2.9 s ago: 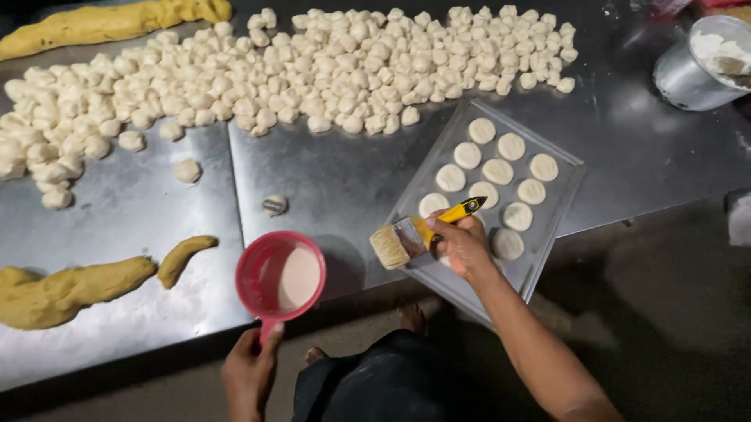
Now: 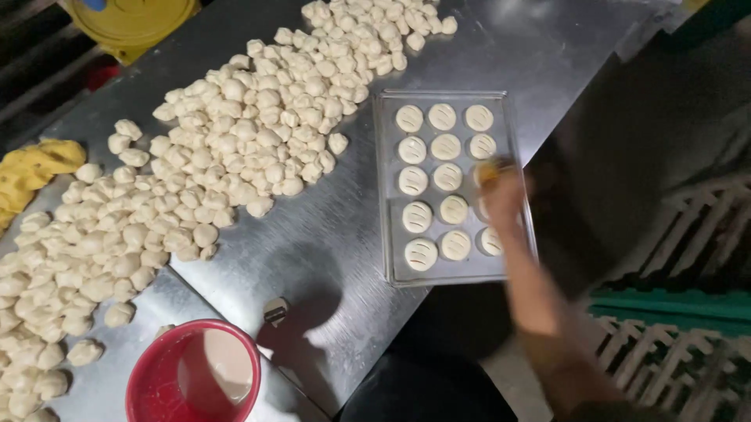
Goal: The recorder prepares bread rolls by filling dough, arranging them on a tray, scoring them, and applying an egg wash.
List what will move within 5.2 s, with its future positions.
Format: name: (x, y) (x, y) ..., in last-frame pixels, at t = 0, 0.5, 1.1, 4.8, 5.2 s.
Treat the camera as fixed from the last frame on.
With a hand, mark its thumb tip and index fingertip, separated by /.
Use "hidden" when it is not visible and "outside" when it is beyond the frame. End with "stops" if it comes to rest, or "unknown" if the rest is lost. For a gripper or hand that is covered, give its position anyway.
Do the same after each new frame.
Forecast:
yellow-handled brush: (489, 173) (542, 213) (466, 246) hidden hidden
metal tray of scored rolls: (452, 185) (452, 185) (452, 185) outside hidden
right hand: (480, 174)/(485, 170) (522, 210)/(532, 213) (470, 244)/(483, 241) outside (678, 309)/(681, 309)

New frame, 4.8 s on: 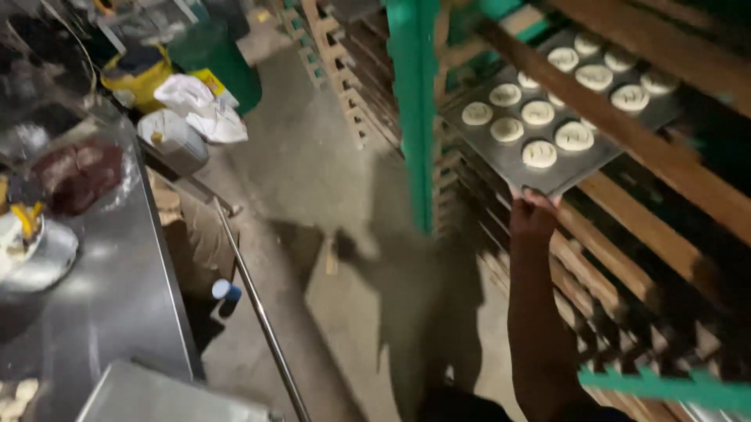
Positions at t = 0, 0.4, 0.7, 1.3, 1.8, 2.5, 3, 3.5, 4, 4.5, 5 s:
right hand: (529, 194)/(546, 185) (470, 299)/(472, 294) (411, 380)/(402, 386) outside outside outside outside outside outside outside outside

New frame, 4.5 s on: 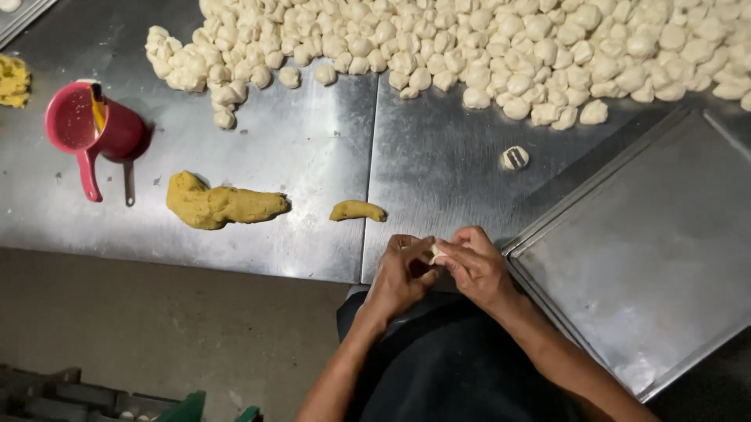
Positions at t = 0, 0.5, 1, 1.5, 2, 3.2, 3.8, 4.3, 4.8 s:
white dough piece: (437, 252) (416, 237) (420, 242) (422, 246) (532, 297) (675, 268) (679, 270) (733, 270) (730, 266)
left hand: (431, 264)/(428, 241) (399, 262)/(411, 226) (351, 230)/(363, 213) (402, 94)/(401, 88) (449, 104)/(437, 83) (456, 89)/(455, 76) (528, 83)/(523, 75) (547, 99)/(542, 82) (544, 114)/(538, 107)
right hand: (442, 261)/(437, 241) (438, 253)/(434, 241) (446, 206)/(471, 185) (433, 236)/(452, 224) (547, 313)/(531, 290) (664, 285)/(657, 268) (670, 287)/(666, 272) (711, 288)/(709, 274) (704, 285)/(705, 271)

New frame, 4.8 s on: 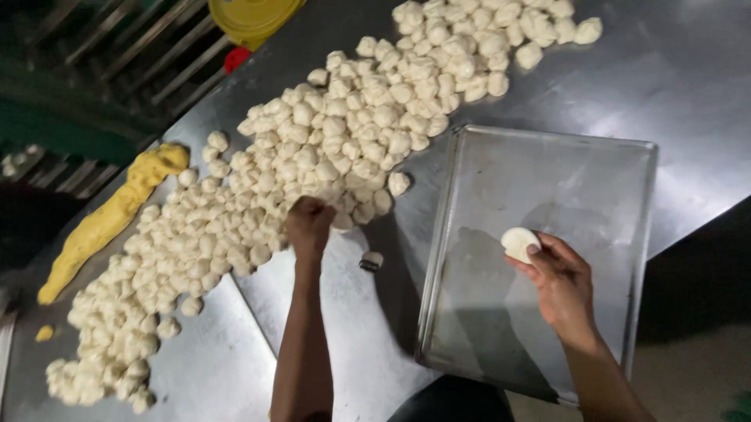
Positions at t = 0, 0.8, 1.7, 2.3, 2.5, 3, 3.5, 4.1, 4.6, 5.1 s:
white dough piece: (520, 244) (546, 160) (534, 150) (526, 143) stops
white dough piece: hidden (341, 370) (264, 406) (285, 370) (317, 364) (326, 353) (329, 364) (366, 355) (391, 349) (539, 242)
left hand: (329, 211)/(320, 210) (337, 370)/(330, 358) (258, 411)/(255, 403) (285, 394)/(277, 373) (318, 397)/(304, 363) (318, 369)/(309, 356) (316, 417)/(303, 374) outside/(290, 404) (257, 255)/(254, 247) (278, 218)/(278, 218)
right hand: (538, 250)/(531, 235) (541, 180)/(545, 157) (300, 393)/(286, 381) (317, 393)/(308, 376) (335, 378)/(329, 358) (336, 361)/(313, 351) (345, 370)/(329, 367) (332, 321)/(337, 285) (390, 349)/(394, 333) (540, 259)/(545, 238)

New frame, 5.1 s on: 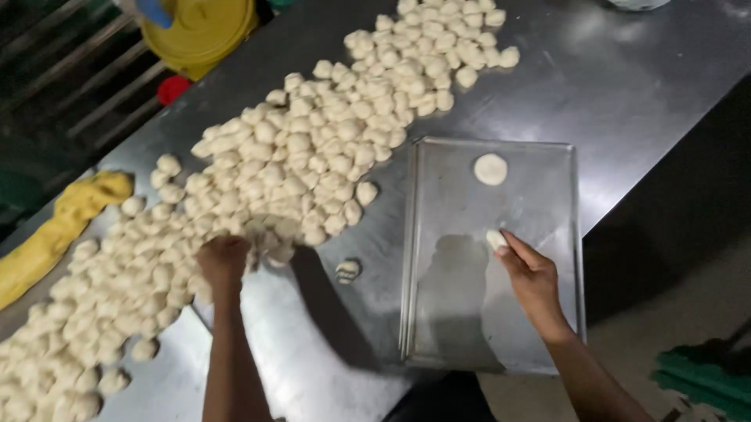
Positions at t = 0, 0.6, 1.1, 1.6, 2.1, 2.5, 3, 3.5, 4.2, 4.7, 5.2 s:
small strip of yellow filling: (266, 421) (266, 421) (266, 421) outside outside stops
white dough piece: (496, 240) (486, 193) (479, 200) stops
white dough piece: hidden (260, 395) outside outside (316, 379) (326, 374) outside outside outside outside (350, 385)
left hand: (242, 243)/(242, 244) (265, 407)/(258, 388) outside (245, 419)/(247, 416) (333, 385)/(320, 360) (330, 365)/(320, 359) outside/(323, 393) outside outside outside outside
right hand: (501, 253)/(501, 236) (484, 213)/(485, 191) (302, 412)/(288, 401) (287, 418)/(279, 417) (336, 361)/(334, 348) (349, 368)/(322, 351) (344, 409)/(332, 394) outside outside outside (367, 356)/(366, 357)

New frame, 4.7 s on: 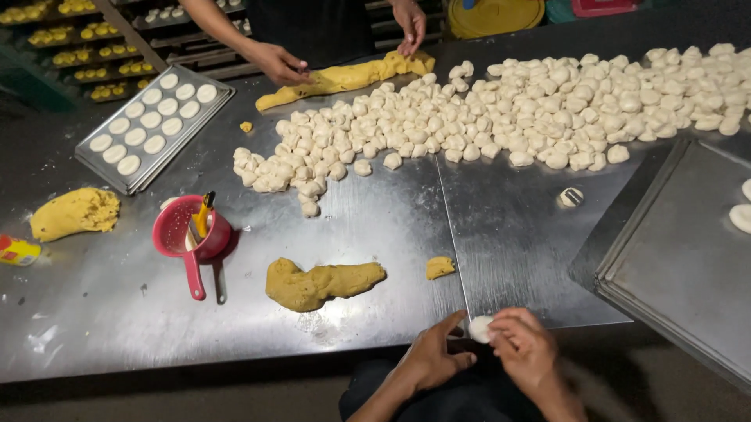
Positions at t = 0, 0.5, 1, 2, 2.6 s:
white dough piece: (482, 329) (527, 287) stops
left hand: (471, 360)/(464, 317) (457, 355)/(459, 331) (460, 344)/(461, 324) (507, 316)/(507, 301) (511, 304)/(496, 293)
right hand: (490, 334)/(488, 328) (532, 290)/(534, 288) (532, 296)/(532, 292) (529, 272)/(533, 252) (566, 199)/(567, 183)

